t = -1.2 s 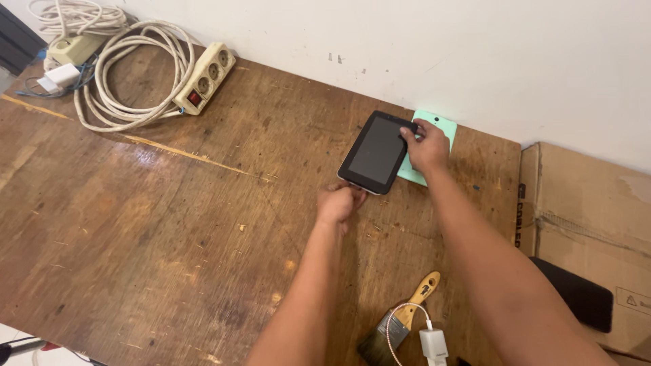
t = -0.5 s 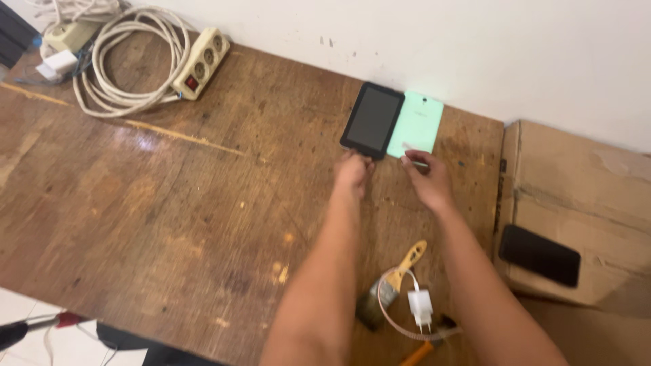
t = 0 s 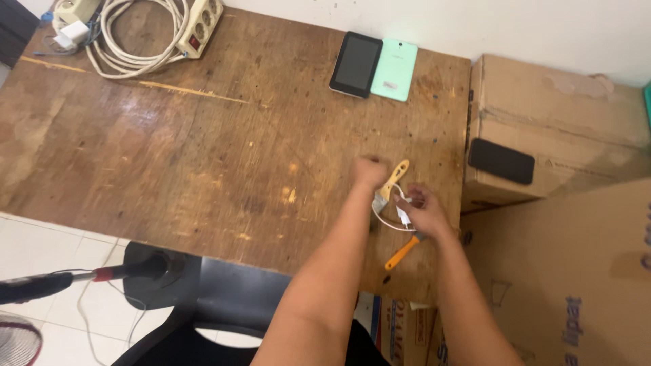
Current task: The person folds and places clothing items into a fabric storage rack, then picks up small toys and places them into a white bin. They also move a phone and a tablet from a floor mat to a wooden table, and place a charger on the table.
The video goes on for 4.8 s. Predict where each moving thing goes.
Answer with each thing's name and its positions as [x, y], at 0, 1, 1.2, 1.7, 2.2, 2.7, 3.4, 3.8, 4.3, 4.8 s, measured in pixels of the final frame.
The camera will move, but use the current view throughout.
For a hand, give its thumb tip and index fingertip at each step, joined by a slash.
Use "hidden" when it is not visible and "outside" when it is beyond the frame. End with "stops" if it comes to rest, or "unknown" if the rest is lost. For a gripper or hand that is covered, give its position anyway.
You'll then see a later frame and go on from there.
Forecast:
white charger with cable: [404, 215] [511, 237] [535, 246] [533, 185] [567, 271] [553, 175] [586, 293] [416, 130] [435, 210] [399, 109]
left hand: [386, 165]/[380, 164] [468, 209]/[450, 181] [479, 208]/[465, 184] [461, 153]/[450, 150] [449, 183]/[429, 173] [456, 151]/[453, 118] [455, 199]/[454, 174] [375, 112]/[356, 88] [392, 166]/[373, 147] [368, 114]/[360, 95]
right hand: [398, 199]/[409, 188] [471, 225]/[489, 201] [485, 223]/[491, 193] [464, 213]/[464, 193] [526, 159]/[516, 154] [471, 163]/[454, 167] [525, 109]/[512, 106] [420, 185]/[397, 180] [428, 191]/[433, 198] [401, 132]/[384, 130]

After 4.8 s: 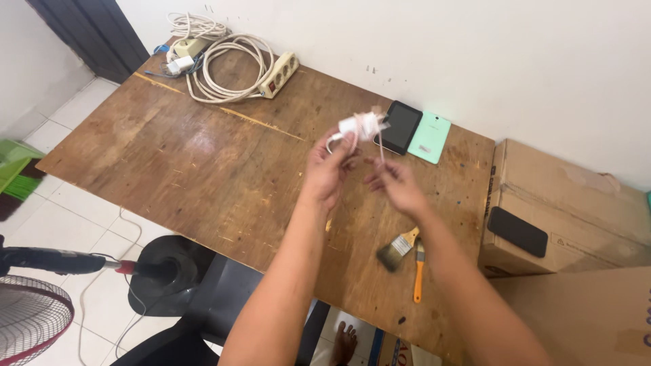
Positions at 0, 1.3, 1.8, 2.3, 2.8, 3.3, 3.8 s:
white charger with cable: [359, 127] [323, 127] [313, 109] [312, 93] [330, 95] stops
left hand: [351, 137]/[351, 126] [322, 139]/[327, 140] [316, 125]/[310, 128] [309, 132]/[310, 131] [310, 140]/[304, 141] [303, 145]/[299, 145] [172, 174]/[170, 169]
right hand: [377, 166]/[367, 162] [344, 145]/[344, 146] [349, 146]/[346, 143] [338, 119]/[340, 114] [337, 137]/[340, 125] [343, 144]/[346, 143] [241, 165]/[240, 165]

